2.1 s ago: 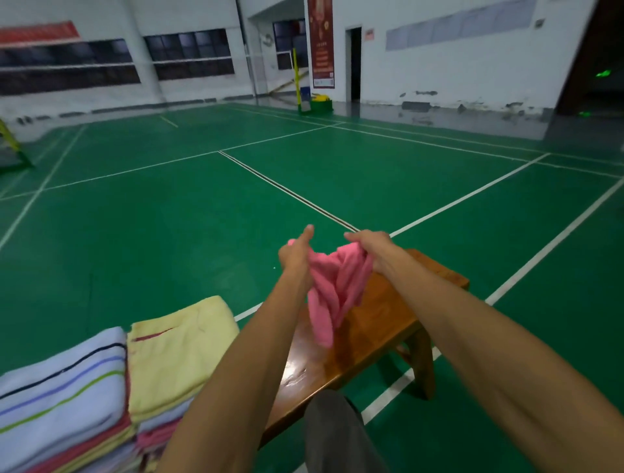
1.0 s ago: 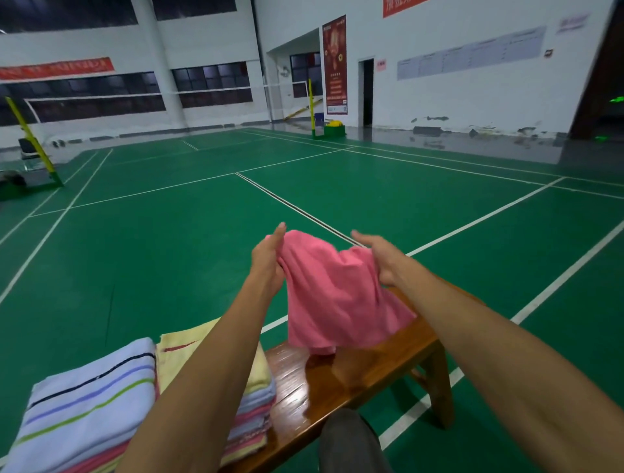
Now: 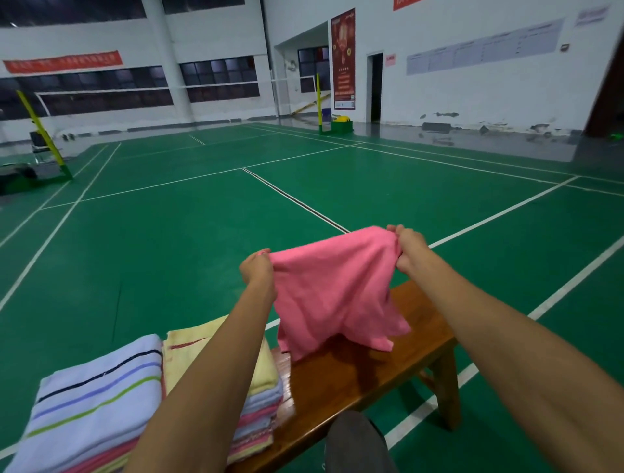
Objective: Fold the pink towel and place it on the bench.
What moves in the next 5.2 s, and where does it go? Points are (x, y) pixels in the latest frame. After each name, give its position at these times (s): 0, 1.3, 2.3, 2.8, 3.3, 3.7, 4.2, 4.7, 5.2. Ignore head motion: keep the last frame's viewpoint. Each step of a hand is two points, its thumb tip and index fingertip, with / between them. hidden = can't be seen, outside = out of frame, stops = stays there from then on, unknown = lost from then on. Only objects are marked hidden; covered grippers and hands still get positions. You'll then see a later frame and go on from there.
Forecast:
pink towel: (336, 290) (341, 287) (341, 293) (337, 293) (333, 283) (329, 268) (333, 291) (333, 256) (366, 357)
left hand: (267, 260)/(270, 249) (265, 239)/(265, 240) (259, 249)/(270, 239) (247, 248)/(254, 243) (244, 242)/(248, 241) (256, 222)/(251, 228) (258, 229)/(256, 236) (262, 232)/(261, 240) (299, 339)/(295, 338)
right hand: (393, 232)/(385, 233) (385, 224)/(385, 223) (398, 233)/(389, 225) (403, 227)/(395, 223) (396, 218)/(388, 218) (391, 209)/(387, 210) (387, 217)/(386, 220) (399, 209)/(399, 212) (408, 314)/(410, 318)

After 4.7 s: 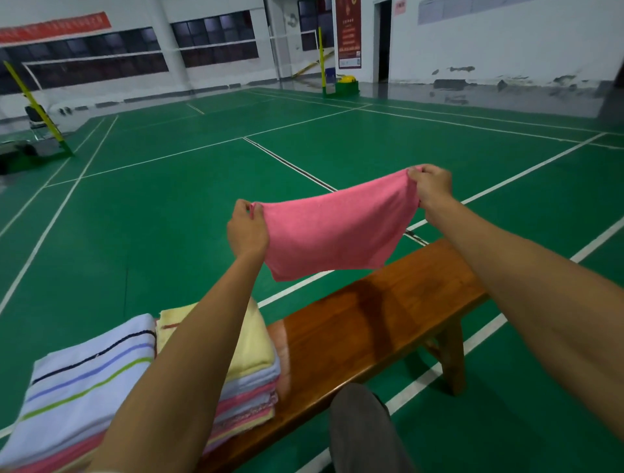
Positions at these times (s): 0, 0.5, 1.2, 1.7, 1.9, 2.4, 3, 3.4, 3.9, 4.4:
pink towel: (333, 229) (370, 333) (361, 328) (354, 331) (352, 327) (331, 335) (328, 335) (335, 331) (318, 302) (240, 288)
left hand: (256, 205)/(255, 215) (300, 317)/(296, 315) (291, 307)/(288, 304) (367, 331)/(350, 307) (371, 326)/(351, 304) (306, 303)/(324, 327) (317, 323)/(293, 328) (316, 310)/(313, 324) (282, 277)/(275, 277) (184, 265)/(181, 268)
right hand: (408, 175)/(407, 178) (415, 289)/(417, 293) (401, 285)/(406, 289) (387, 303)/(397, 308) (380, 291)/(382, 292) (317, 308)/(321, 322) (333, 325)/(343, 320) (346, 313)/(344, 314) (331, 283)/(335, 282) (254, 262)/(265, 258)

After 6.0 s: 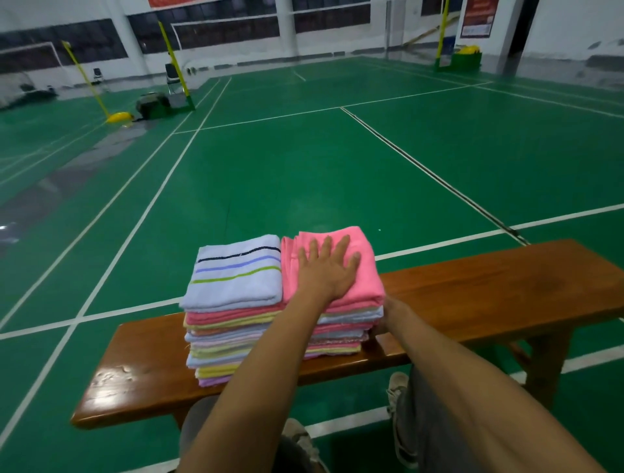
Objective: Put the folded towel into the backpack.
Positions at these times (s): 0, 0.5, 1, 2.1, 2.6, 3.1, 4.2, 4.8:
pink towel: (333, 268) (330, 265) (333, 267) (342, 250) (340, 253) (337, 255) (230, 244) (297, 252)
stack of folded multicolored towels: (341, 324) (337, 320) (343, 322) (375, 295) (375, 291) (375, 287) (282, 361) (346, 369)
left hand: (356, 253)/(345, 234) (354, 248)/(342, 229) (364, 250)/(348, 229) (358, 221)/(359, 225) unknown

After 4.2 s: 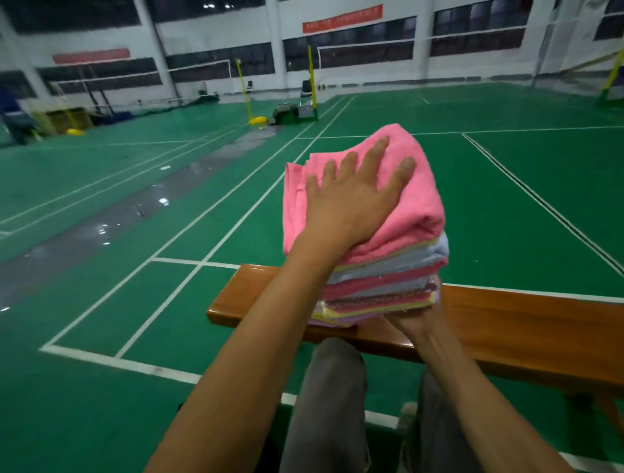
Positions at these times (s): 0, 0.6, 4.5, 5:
pink towel: (364, 195) (409, 210) (269, 403) (277, 412)
stack of folded multicolored towels: (380, 278) (426, 294) hidden hidden
left hand: (406, 163)/(384, 135) (451, 175)/(427, 146) (291, 392)/(274, 377) unknown
right hand: (417, 253)/(400, 251) (470, 263)/(455, 263) unknown

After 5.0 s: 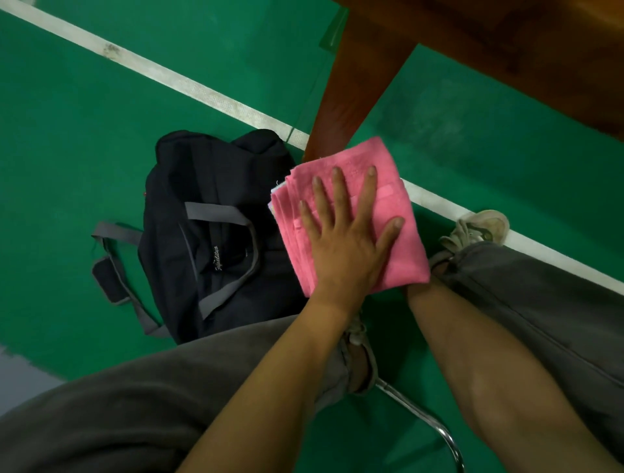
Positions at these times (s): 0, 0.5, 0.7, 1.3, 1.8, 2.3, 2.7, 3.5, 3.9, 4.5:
pink towel: (342, 218) (348, 224) (354, 222) (350, 230) (338, 243) (250, 252) (173, 234) (191, 231) (150, 209) (27, 178)
stack of folded multicolored towels: hidden (343, 237) (349, 233) (352, 234) stops
black backpack with gray straps: (216, 234) (216, 234) (216, 234) (216, 234) (216, 234) (180, 252) (196, 253) (203, 248) (131, 241) (53, 239)

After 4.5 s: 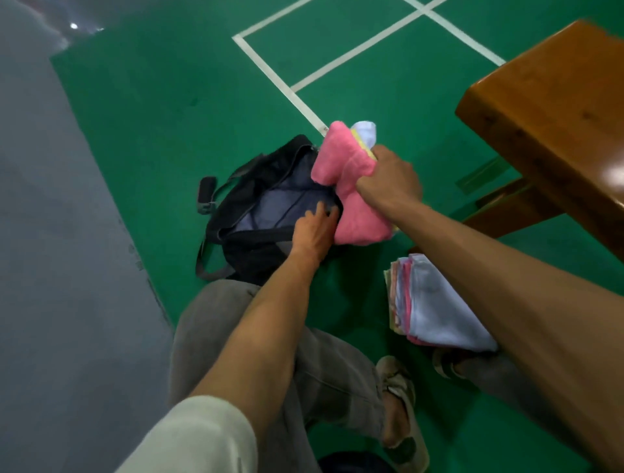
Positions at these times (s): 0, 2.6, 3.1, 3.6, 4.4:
pink towel: (349, 185) (309, 254) stops
black backpack with gray straps: (273, 213) hidden hidden (334, 233) (342, 235)
right hand: (362, 183)/(366, 168) (333, 260)/(334, 232) (345, 269)/(344, 256) (400, 275)/(405, 247) (453, 293)/(475, 298)

